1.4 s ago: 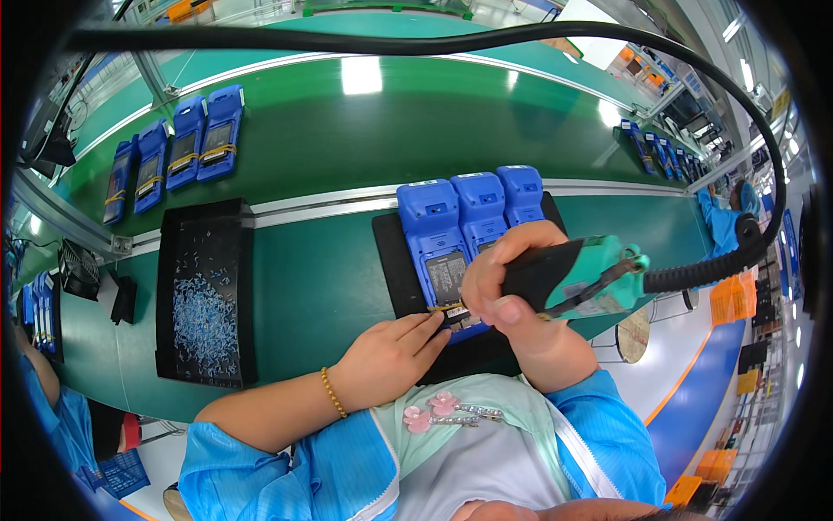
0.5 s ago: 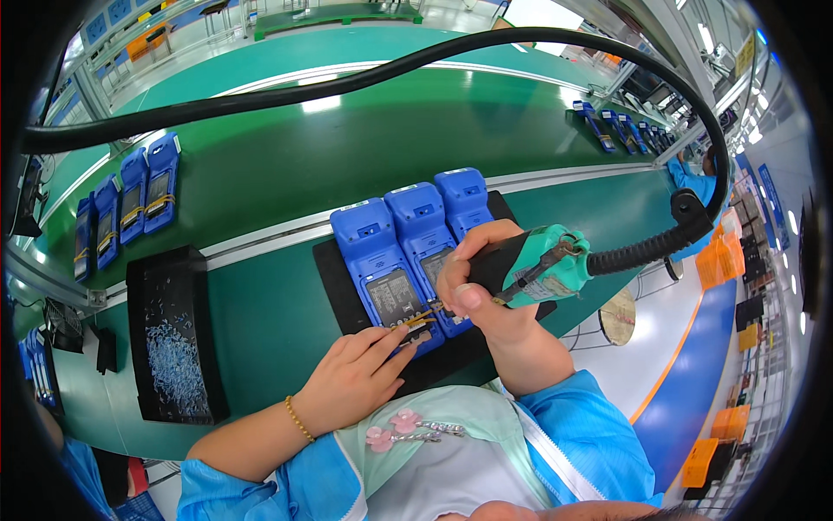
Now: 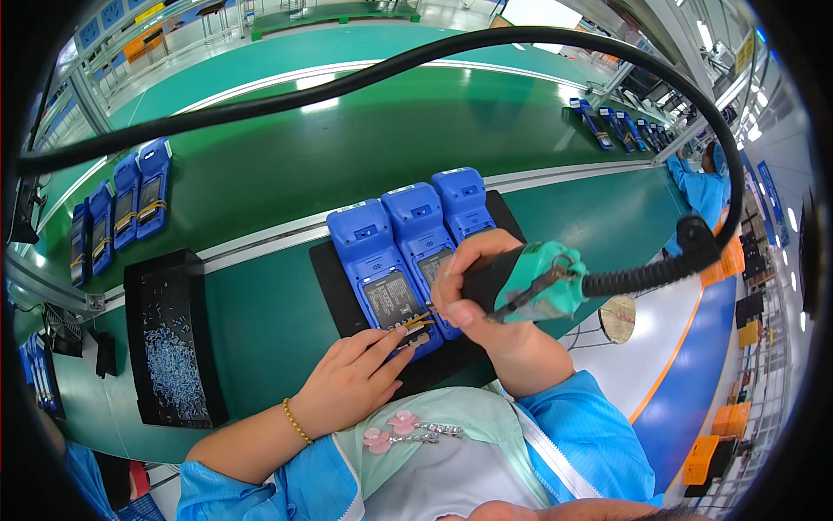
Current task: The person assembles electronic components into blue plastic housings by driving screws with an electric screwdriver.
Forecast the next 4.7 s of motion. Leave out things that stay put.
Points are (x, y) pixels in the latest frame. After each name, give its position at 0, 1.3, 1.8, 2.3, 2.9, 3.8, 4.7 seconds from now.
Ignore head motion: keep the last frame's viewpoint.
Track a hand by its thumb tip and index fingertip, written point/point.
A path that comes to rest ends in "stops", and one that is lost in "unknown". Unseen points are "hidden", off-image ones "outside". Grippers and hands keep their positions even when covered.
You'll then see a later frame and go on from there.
green and black electric screwdriver: (518, 283) (514, 284) (528, 266) (523, 273) (537, 275) (536, 255) (519, 278)
left hand: (395, 388)/(411, 354) (395, 388)/(412, 354) (394, 387)/(410, 354) (394, 387)/(410, 354) (394, 388)/(409, 354) (432, 383)/(441, 335) (431, 383)/(442, 336)
right hand: (434, 314)/(451, 261) (426, 315)/(448, 262) (447, 293)/(467, 243) (444, 297)/(466, 254) (449, 297)/(472, 253) (456, 280)/(474, 236) (438, 306)/(458, 259)

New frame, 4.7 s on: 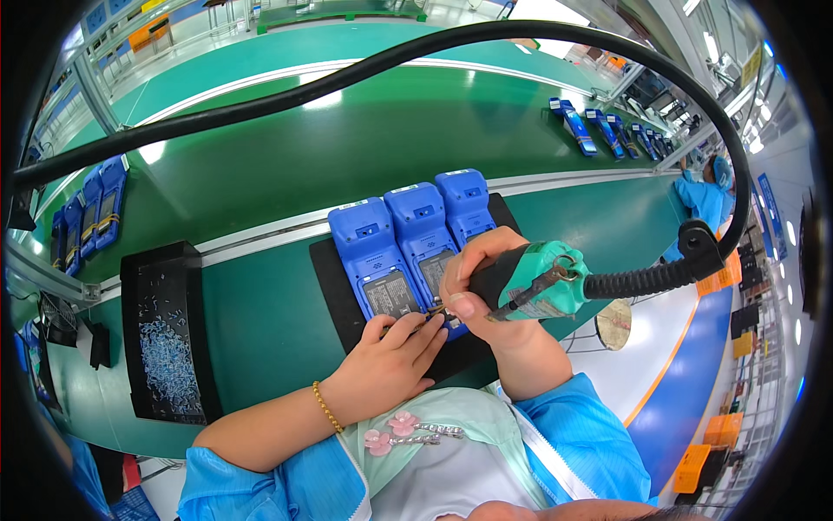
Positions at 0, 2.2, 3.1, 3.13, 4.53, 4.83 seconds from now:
green and black electric screwdriver: (523, 281) (531, 281) (591, 255) (594, 250) (562, 249) (559, 253)
right hand: (441, 307)/(463, 260) (443, 302)/(468, 262) (503, 282)/(529, 208) (508, 274)/(536, 205) (504, 265)/(520, 230) (498, 270)/(517, 230)

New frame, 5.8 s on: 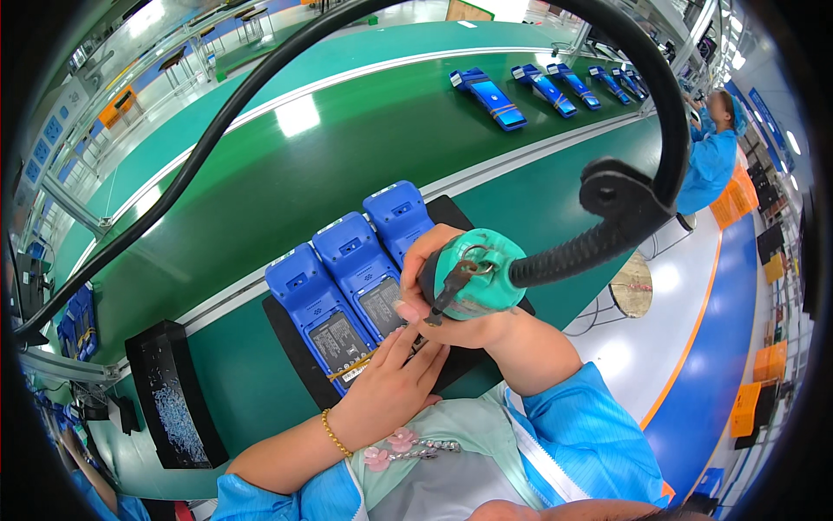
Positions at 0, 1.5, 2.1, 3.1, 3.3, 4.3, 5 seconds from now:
green and black electric screwdriver: (469, 274) (492, 243) (478, 251) (535, 233) (537, 200) (508, 188) (501, 206)
left hand: (435, 402)/(445, 350) (448, 395)/(455, 337) (447, 397)/(452, 341) (446, 395)/(455, 339) stops
right hand: (398, 311)/(409, 272) (419, 277)/(432, 230) (409, 280)/(423, 250) (452, 250)/(470, 201) (468, 222)/(485, 187) (451, 216)/(468, 192) (441, 232)/(464, 204)

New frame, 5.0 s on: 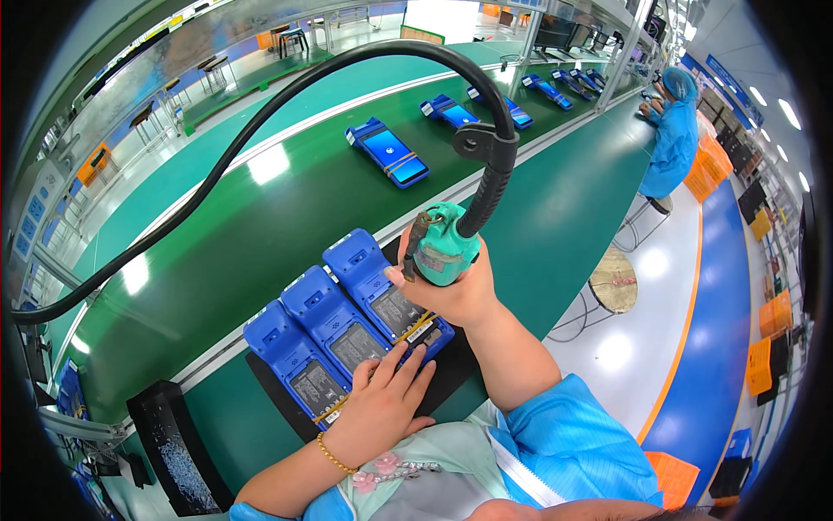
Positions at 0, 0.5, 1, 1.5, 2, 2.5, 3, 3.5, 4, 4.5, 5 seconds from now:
green and black electric screwdriver: (440, 245) (443, 243) (539, 252) (563, 300) (518, 324) (505, 333) (518, 313) (392, 405) (344, 460) (340, 488) (321, 475)
left hand: (433, 422)/(430, 368) (434, 422)/(431, 368) (405, 374)/(387, 343) (347, 413)/(338, 391) (337, 433)/(330, 426) (359, 432)/(350, 425) (213, 451)/(209, 450) (201, 460)/(190, 447) (349, 476)/(345, 446) stops
right hand: (387, 279)/(403, 250) (392, 278)/(406, 251) (478, 285)/(462, 242) (535, 336)/(498, 291) (506, 350)/(459, 312) (514, 341)/(456, 314) (545, 306)/(486, 290) (358, 440)/(344, 387) (320, 488)/(310, 434) (323, 512)/(301, 479) (306, 491)/(282, 462)

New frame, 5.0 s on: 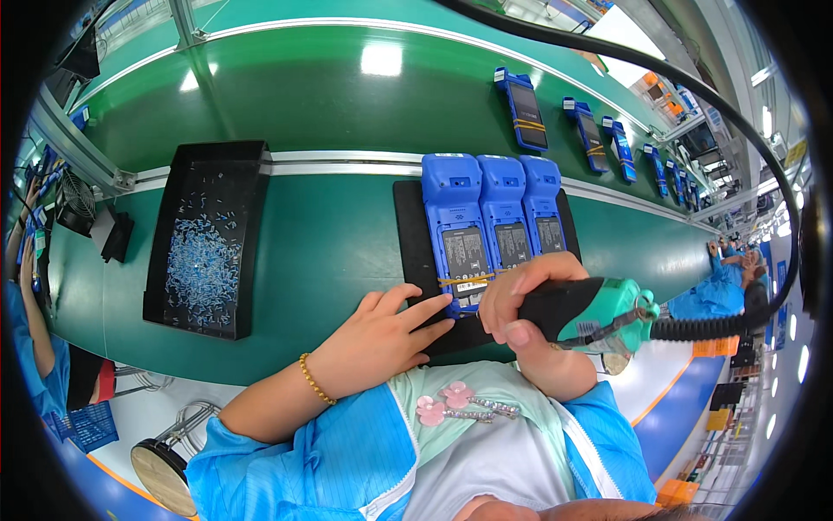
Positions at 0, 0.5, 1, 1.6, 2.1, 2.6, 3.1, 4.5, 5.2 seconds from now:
green and black electric screwdriver: (583, 314) (587, 325) (588, 327) (619, 336) (638, 303) (616, 309) (599, 311) (615, 300) (613, 307)
right hand: (495, 341)/(518, 294) (499, 338)/(525, 302) (499, 338)/(524, 306) (531, 358)/(560, 310) (572, 309)/(589, 267) (547, 314)/(573, 272) (535, 313)/(563, 285) (554, 305)/(579, 262) (553, 312)/(571, 274)

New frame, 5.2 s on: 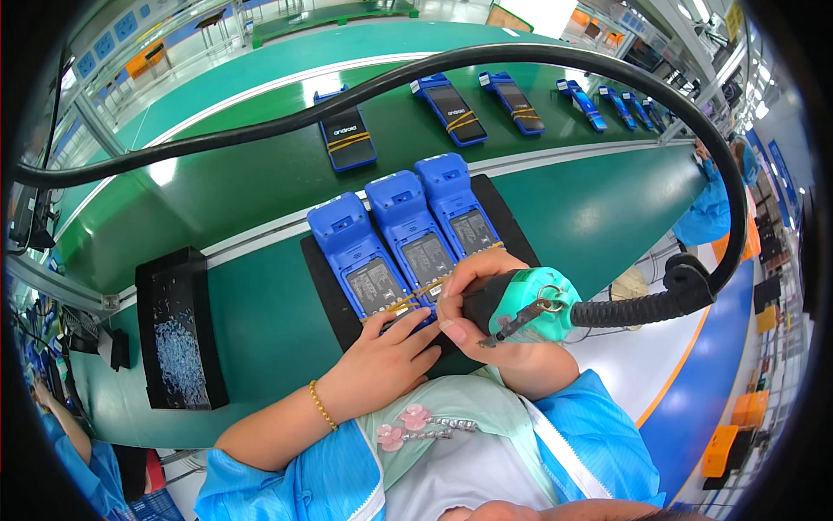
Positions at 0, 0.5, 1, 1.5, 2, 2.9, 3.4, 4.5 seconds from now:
green and black electric screwdriver: (521, 305) (515, 306) (517, 310) (555, 291) (578, 267) (555, 270) (555, 271) (571, 251)
left hand: (425, 380)/(433, 356) (426, 381)/(434, 355) (426, 379)/(432, 356) (426, 375)/(433, 354) (445, 366)/(452, 348) (446, 367)/(459, 345) (446, 367)/(460, 344) (464, 362)/(475, 335)
right hand: (440, 332)/(447, 286) (434, 337)/(448, 293) (435, 338)/(448, 296) (468, 314)/(481, 258) (501, 282)/(523, 243) (487, 280)/(510, 248) (486, 278)/(511, 251) (499, 266)/(523, 231)

